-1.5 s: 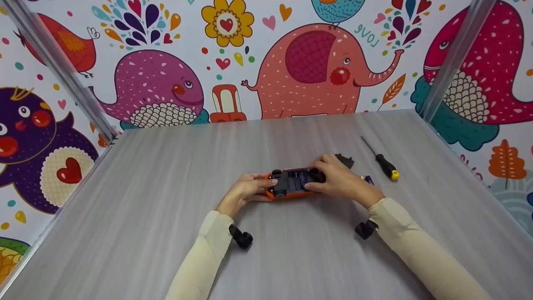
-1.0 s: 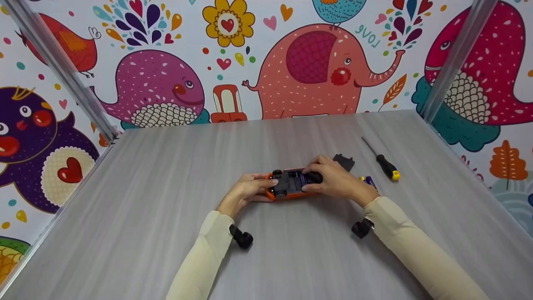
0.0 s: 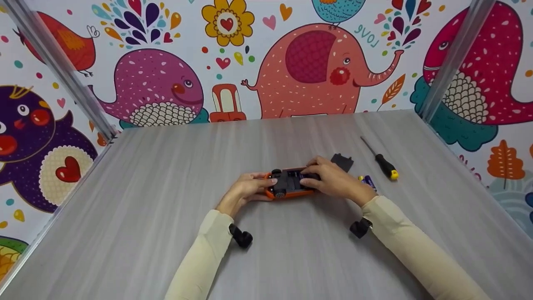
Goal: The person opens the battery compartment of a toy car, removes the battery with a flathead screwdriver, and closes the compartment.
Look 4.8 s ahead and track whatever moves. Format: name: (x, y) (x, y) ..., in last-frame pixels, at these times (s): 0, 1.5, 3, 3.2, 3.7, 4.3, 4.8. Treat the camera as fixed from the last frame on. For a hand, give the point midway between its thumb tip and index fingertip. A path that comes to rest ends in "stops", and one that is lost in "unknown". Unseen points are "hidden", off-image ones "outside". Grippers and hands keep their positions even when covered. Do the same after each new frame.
purple AA battery: (301, 178) (303, 189) (334, 183) (340, 182) (356, 182) (375, 174) (384, 177)
right hand: (300, 183) (299, 196) (331, 187) (336, 187) (353, 188) (371, 179) (381, 182)

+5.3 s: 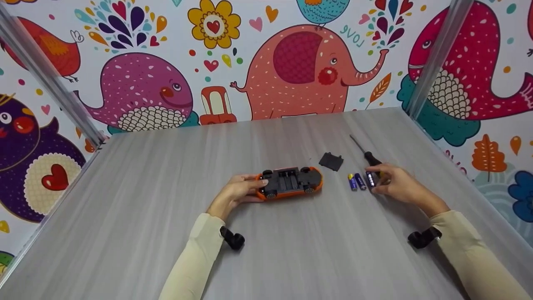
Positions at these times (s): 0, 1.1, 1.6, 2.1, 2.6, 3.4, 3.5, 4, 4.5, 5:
orange toy car: (288, 182) (288, 183) (288, 182) (288, 182) (284, 169) (280, 155) (279, 154) (277, 154) (279, 158) (281, 162)
left hand: (266, 183) (265, 183) (266, 183) (265, 182) (262, 173) (260, 164) (260, 164) (259, 166) (262, 170) (269, 175)
right hand: (369, 184) (366, 183) (370, 175) (353, 174) (338, 165) (314, 150) (313, 149) (302, 146) (301, 148) (299, 150)

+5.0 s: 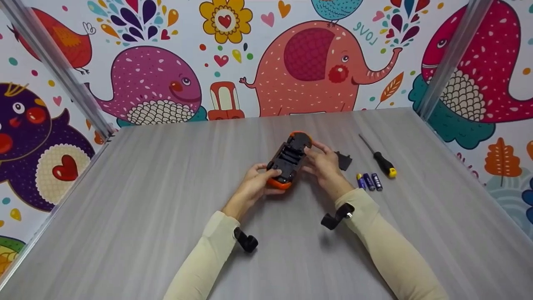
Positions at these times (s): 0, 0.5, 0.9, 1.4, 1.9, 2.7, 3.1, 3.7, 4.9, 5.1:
orange toy car: (289, 160) (290, 162) (288, 164) (287, 168) stops
right hand: (308, 148) (307, 147) (302, 147) (300, 149) (298, 152) (297, 152) (307, 147) (331, 146) (347, 157) (345, 160)

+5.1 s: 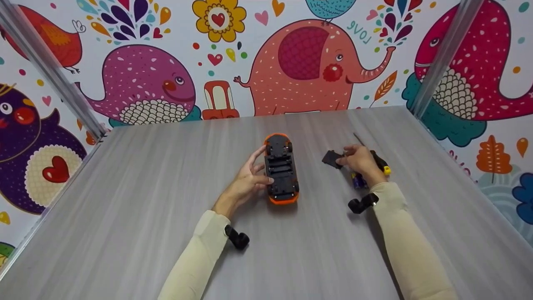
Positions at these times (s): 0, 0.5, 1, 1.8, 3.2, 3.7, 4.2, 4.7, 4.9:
black battery compartment cover: (333, 159) (333, 159) (331, 159) (319, 146) (291, 155) (284, 163) (281, 169) stops
right hand: (340, 159) (339, 163) (337, 158) (328, 142) (299, 149) (291, 156) (289, 162) stops

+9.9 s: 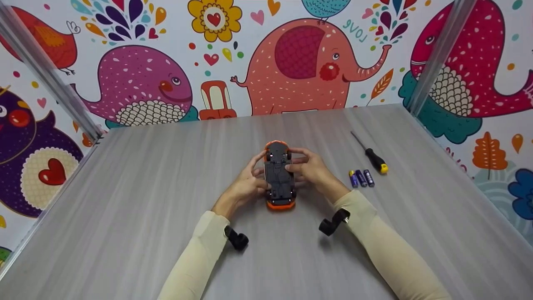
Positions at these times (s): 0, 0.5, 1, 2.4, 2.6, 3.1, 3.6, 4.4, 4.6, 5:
left hand: (267, 174) (267, 173) (265, 173) (266, 160) (266, 161) (270, 165) (266, 162) (268, 170) stops

